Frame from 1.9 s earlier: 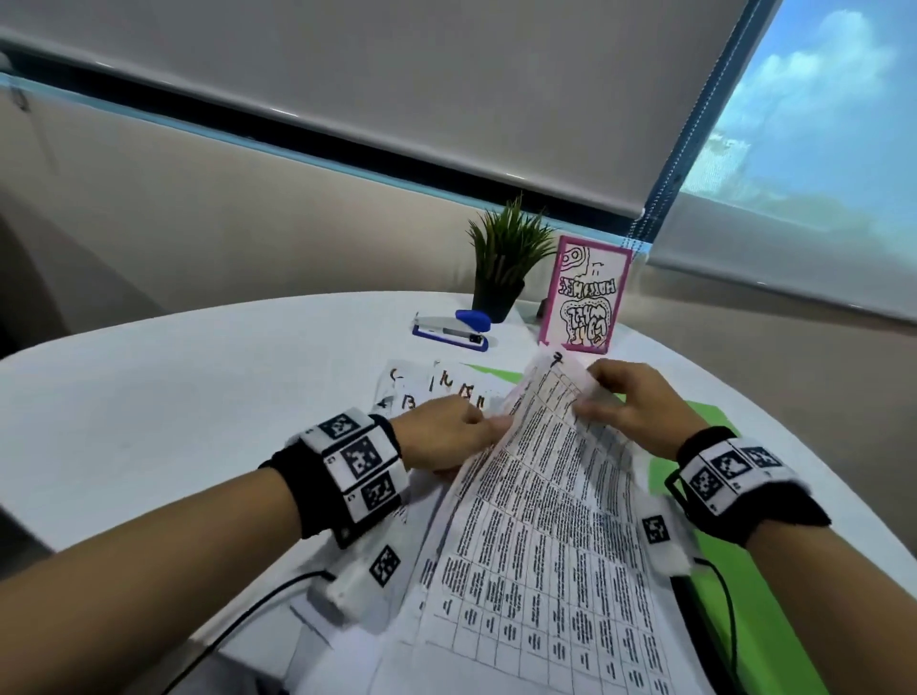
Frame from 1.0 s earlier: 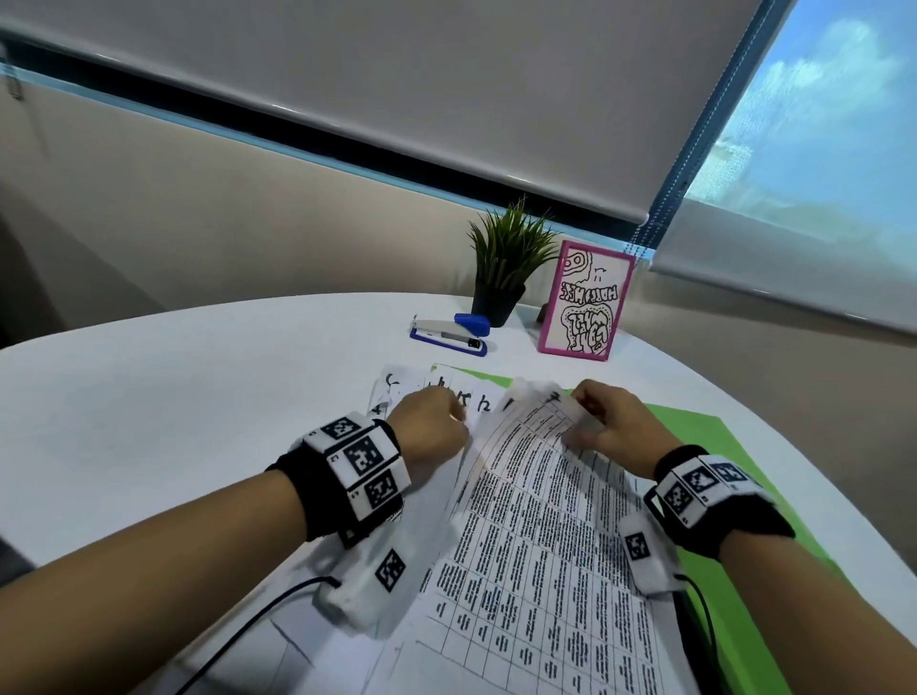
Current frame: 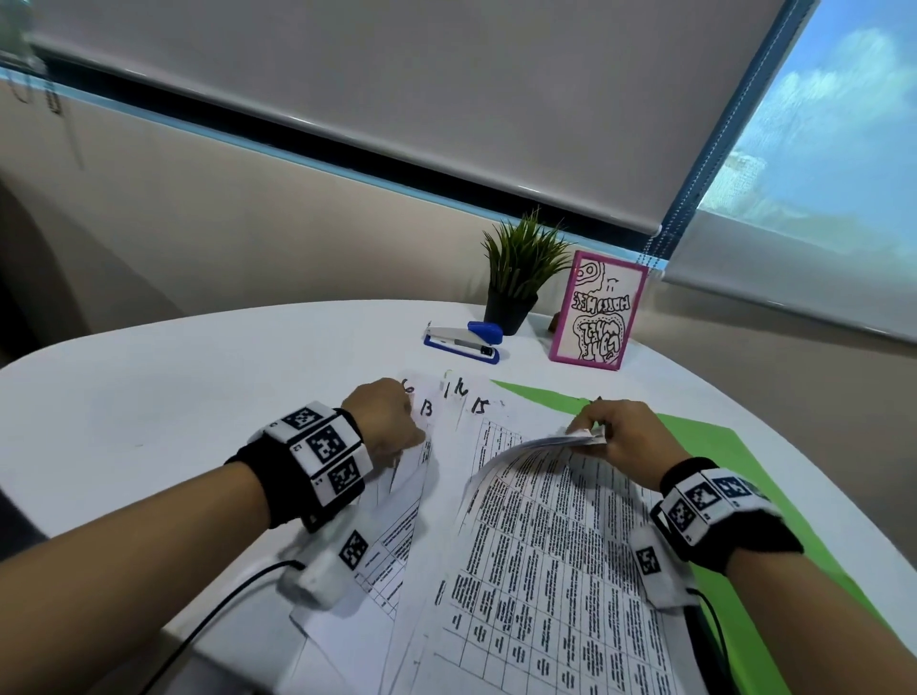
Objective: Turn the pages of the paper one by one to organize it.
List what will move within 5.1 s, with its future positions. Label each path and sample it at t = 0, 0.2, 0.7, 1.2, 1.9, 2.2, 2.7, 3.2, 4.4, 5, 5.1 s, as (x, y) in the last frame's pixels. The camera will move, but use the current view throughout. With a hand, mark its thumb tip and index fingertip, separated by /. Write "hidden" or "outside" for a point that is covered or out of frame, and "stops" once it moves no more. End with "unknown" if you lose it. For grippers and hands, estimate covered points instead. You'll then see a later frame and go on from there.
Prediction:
stack of printed papers: (542, 566) (544, 569) (540, 569) (536, 567) (537, 571) (544, 567) (542, 568) (543, 568) (530, 564) (518, 560) (518, 552)
printed sheet numbered 13: (408, 509) (410, 504) (403, 457) (429, 344) (378, 347) (391, 335) (393, 292) (419, 402) (398, 447) (382, 474) (384, 481)
printed sheet numbered 25: (394, 545) (395, 535) (390, 508) (407, 441) (404, 386) (415, 374) (452, 333) (418, 461) (406, 492) (415, 490) (411, 505)
left hand: (413, 437)/(400, 435) (440, 415)/(412, 423) (407, 440)/(383, 449) (400, 324)/(376, 353) (377, 329)/(343, 358) (430, 322)/(392, 354) (401, 348)/(406, 344) (427, 477)/(402, 451) (404, 440)/(393, 434) (396, 483)/(366, 487) (400, 513)/(372, 516)
right hand: (572, 448)/(581, 442) (579, 452)/(586, 449) (583, 453)/(588, 449) (585, 454)/(587, 454) (580, 453)/(586, 449) (580, 452)/(589, 448) (587, 442)/(604, 439) (583, 446)/(598, 440) (551, 450)/(540, 395) (542, 453)/(542, 449) (545, 450)/(548, 447)

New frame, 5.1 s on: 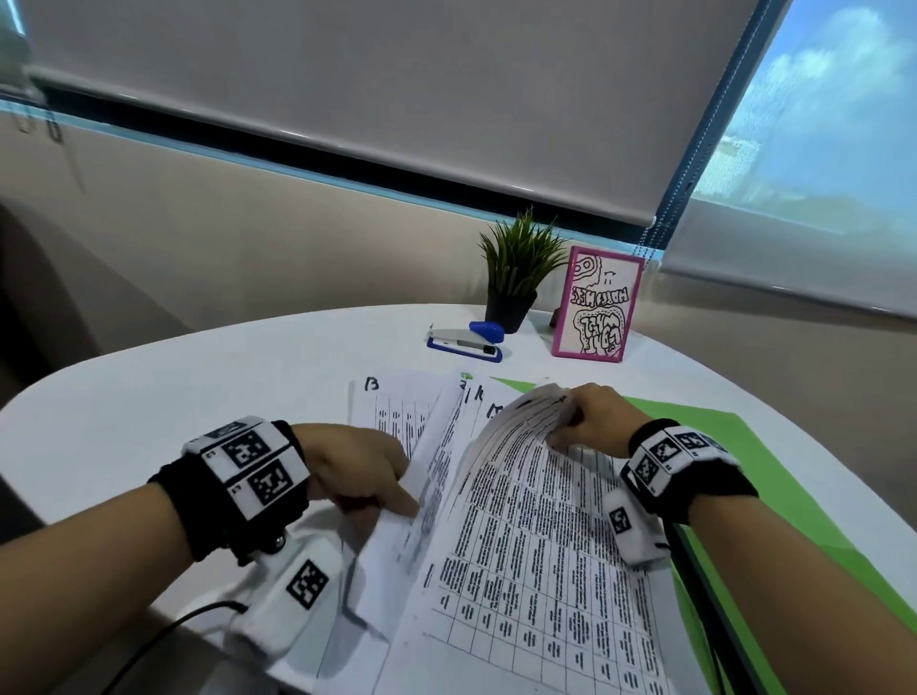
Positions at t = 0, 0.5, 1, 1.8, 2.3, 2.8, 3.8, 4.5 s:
stack of printed papers: (530, 545) (540, 539) (541, 544) (513, 546) (538, 560) (538, 564) (571, 579) (572, 545)
printed sheet numbered 13: (390, 480) (390, 480) (390, 501) (378, 460) (416, 376) (381, 191) (446, 345) hidden
printed sheet numbered 25: (423, 502) (442, 508) (422, 498) stops
left hand: (412, 510)/(385, 514) (405, 604)/(419, 601) (367, 437)/(335, 444) (385, 408)/(360, 383) (406, 279)/(396, 283) outside/(287, 6) (369, 236)/(359, 242) (491, 450)/(497, 460)
right hand: (551, 443)/(554, 440) (556, 444)/(562, 446) (558, 444)/(562, 442) (543, 444)/(550, 436) (556, 453)/(546, 436) (560, 450)/(564, 437) (680, 428)/(664, 434) (585, 421)/(586, 403)

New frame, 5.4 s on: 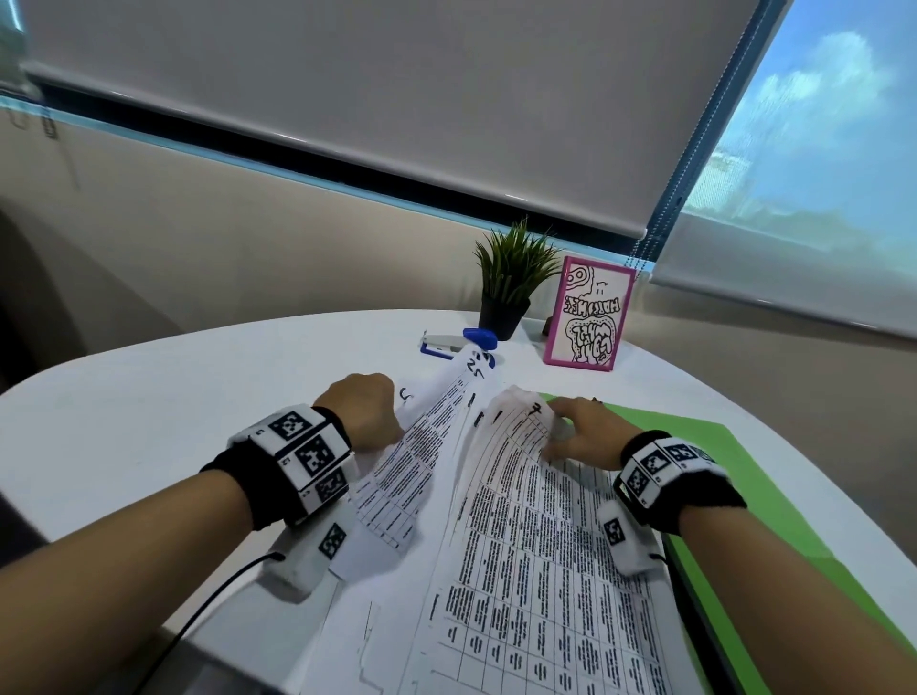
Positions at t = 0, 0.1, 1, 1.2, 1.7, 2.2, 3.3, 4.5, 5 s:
stack of printed papers: (537, 552) (529, 553) (526, 544) (531, 544) (543, 548) (540, 552) (542, 553) (550, 545) (540, 524)
printed sheet numbered 25: (408, 466) (415, 465) (431, 510) (432, 511) hidden hidden hidden hidden hidden
left hand: (396, 430)/(377, 427) (402, 425)/(384, 426) (428, 473)/(414, 472) (430, 479)/(424, 466) (456, 435)/(459, 441) (460, 441)/(453, 439) (462, 440)/(471, 457) (411, 439)/(382, 437) (429, 389)/(427, 386)
right hand: (543, 450)/(536, 424) (540, 455)/(538, 421) (542, 457)/(530, 418) (547, 457)/(542, 421) (559, 462)/(569, 445) (561, 454)/(581, 447) (555, 454)/(560, 430) (576, 450)/(567, 423) (577, 435)/(570, 431)

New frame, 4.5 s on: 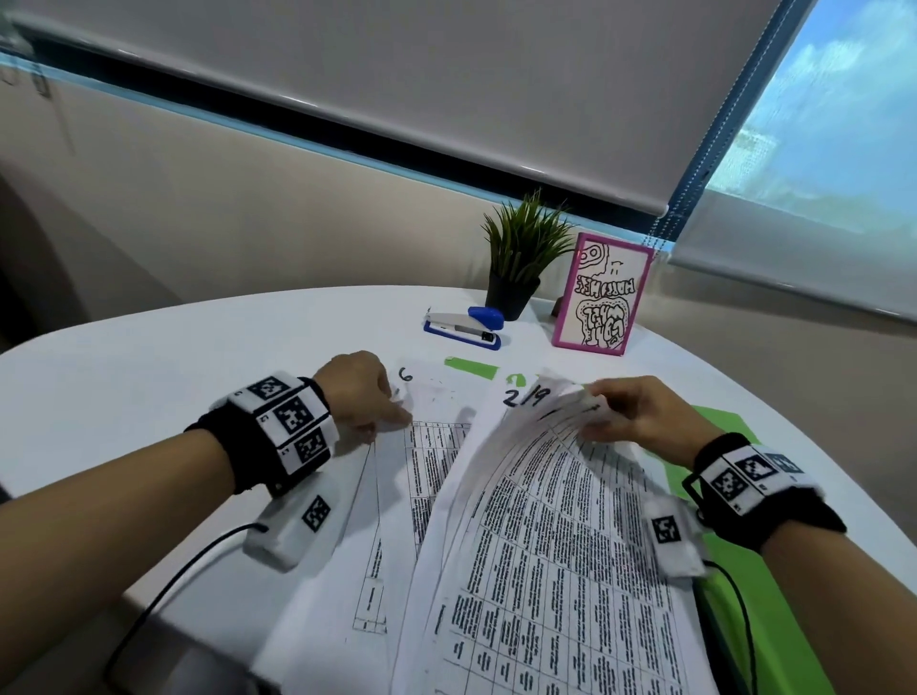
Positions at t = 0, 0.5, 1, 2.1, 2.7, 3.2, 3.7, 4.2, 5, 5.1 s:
stack of printed papers: (552, 545) (541, 521) (521, 520) (520, 568) (520, 568) (520, 568) (529, 553) (526, 548) (515, 546) (515, 548)
printed sheet with creased corner: hidden (444, 440) (410, 475) (439, 215) (533, 242) (568, 538) (565, 569) (558, 566) (538, 565) (538, 565)
printed sheet numbered 6: (394, 509) (394, 509) (394, 509) (394, 509) (394, 509) (394, 509) (394, 509) (390, 485) (405, 484) (405, 479)
left hand: (409, 421)/(379, 419) (430, 369)/(428, 366) (435, 366)/(428, 374) (363, 178)/(370, 187) (450, 186)/(460, 188) (519, 448)/(495, 459) (416, 375)/(410, 353) (410, 354)/(406, 358) (449, 320)/(428, 363) (466, 338)/(429, 378)
right hand: (583, 438)/(574, 409) (585, 422)/(577, 418) (534, 427)/(523, 412) (542, 364)/(556, 318) (624, 227)/(666, 160) (607, 401)/(630, 333) (557, 448)/(560, 427) (545, 434)/(548, 419) (517, 413)/(466, 376) (514, 416)/(460, 378)

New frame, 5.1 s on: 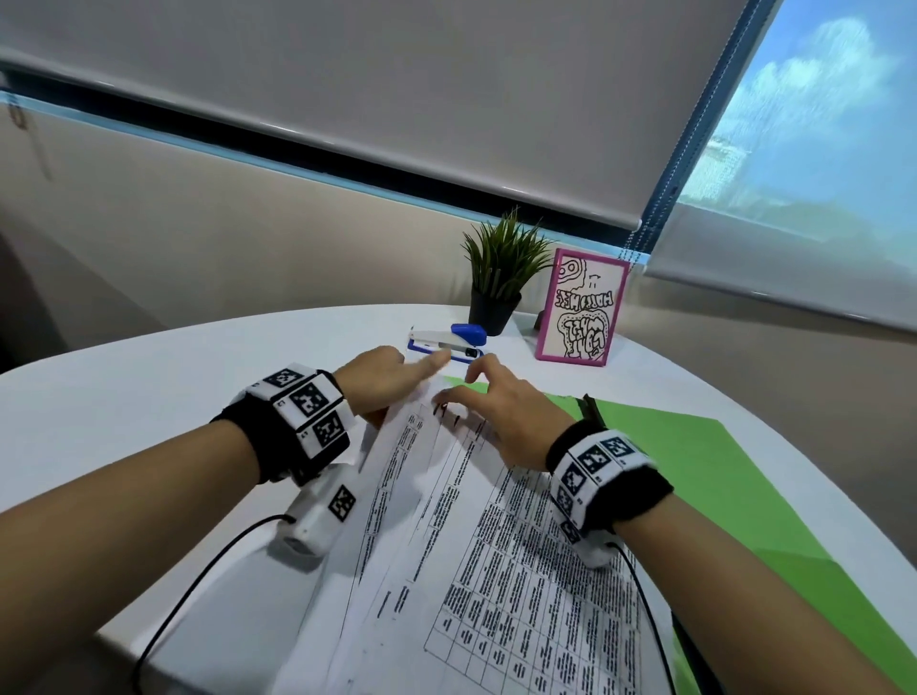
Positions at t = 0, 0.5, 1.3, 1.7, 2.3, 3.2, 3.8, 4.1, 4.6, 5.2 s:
stack of printed papers: (494, 566) (494, 573) (487, 602) (510, 635) (510, 579) (517, 572) stops
printed sheet with creased corner: (523, 580) (523, 580) (530, 574) (543, 584) (566, 585) (552, 588) stops
printed sheet numbered 6: (384, 502) (373, 453) (394, 208) (511, 392) (492, 505) hidden hidden hidden hidden hidden
left hand: (446, 356)/(411, 397) (381, 322)/(374, 338) (354, 201)/(345, 208) (474, 395)/(454, 406) (486, 417)/(453, 454) (441, 448)/(437, 447) (443, 437)/(462, 435) (447, 434)/(452, 424) (472, 424)/(472, 442) (477, 451)/(481, 442)
right hand: (497, 431)/(442, 395) (482, 439)/(445, 412) (569, 441)/(564, 430) (596, 427)/(592, 420) (578, 432)/(578, 384) (553, 463)/(555, 452) (560, 464)/(553, 425) (551, 464)/(556, 451) (556, 460)/(559, 450) (550, 465)/(539, 425)

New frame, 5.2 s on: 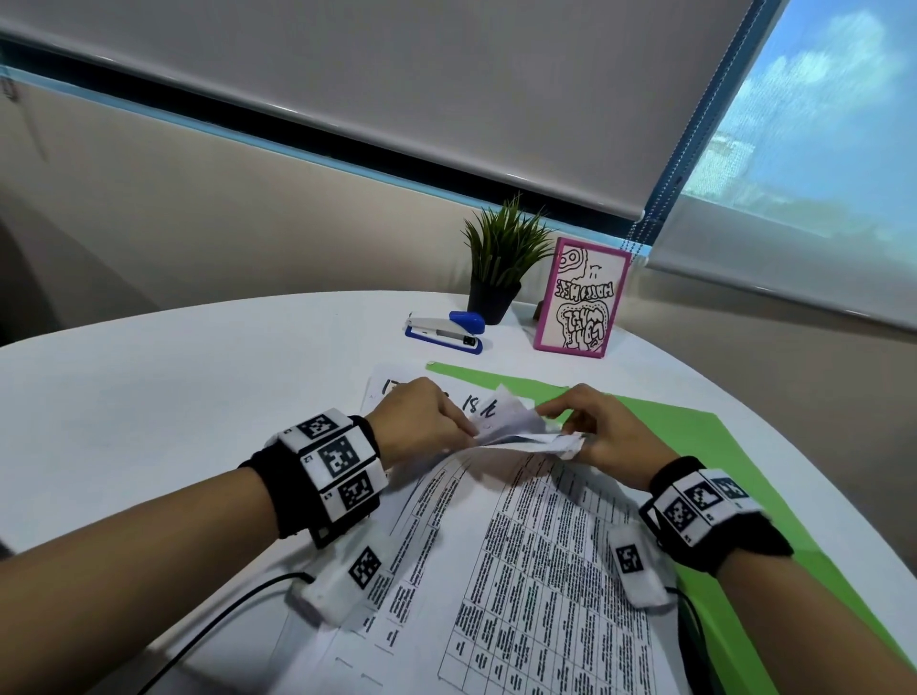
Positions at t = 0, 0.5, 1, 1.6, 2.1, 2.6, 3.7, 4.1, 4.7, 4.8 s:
stack of printed papers: (516, 559) (516, 557) (513, 559) (511, 556) (510, 564) (512, 566) (504, 561) (510, 577) (516, 582) (519, 585)
printed sheet with creased corner: (542, 573) (542, 571) (549, 572) (551, 568) (553, 577) (549, 582) (544, 580) (552, 587) (552, 597) (552, 601)
printed sheet numbered 17: (365, 509) (365, 509) (370, 488) (373, 489) (377, 481) (380, 482) (379, 487) (360, 380) (473, 295) (477, 320)
left hand: (474, 439)/(478, 429) (485, 443)/(491, 437) (391, 379)/(396, 356) (382, 378)/(383, 363) (397, 347)/(383, 358) (432, 331)/(424, 343) (406, 441)/(386, 442) (319, 285)/(325, 298) (407, 241)/(411, 245) (419, 267)/(417, 279)
right hand: (547, 454)/(536, 414) (548, 458)/(537, 395) (562, 454)/(564, 452) (556, 450)/(548, 443) (553, 458)/(552, 450) (541, 461)/(528, 408) (543, 454)/(537, 442) (549, 467)/(533, 459) (579, 442)/(569, 443) (586, 444)/(574, 444)

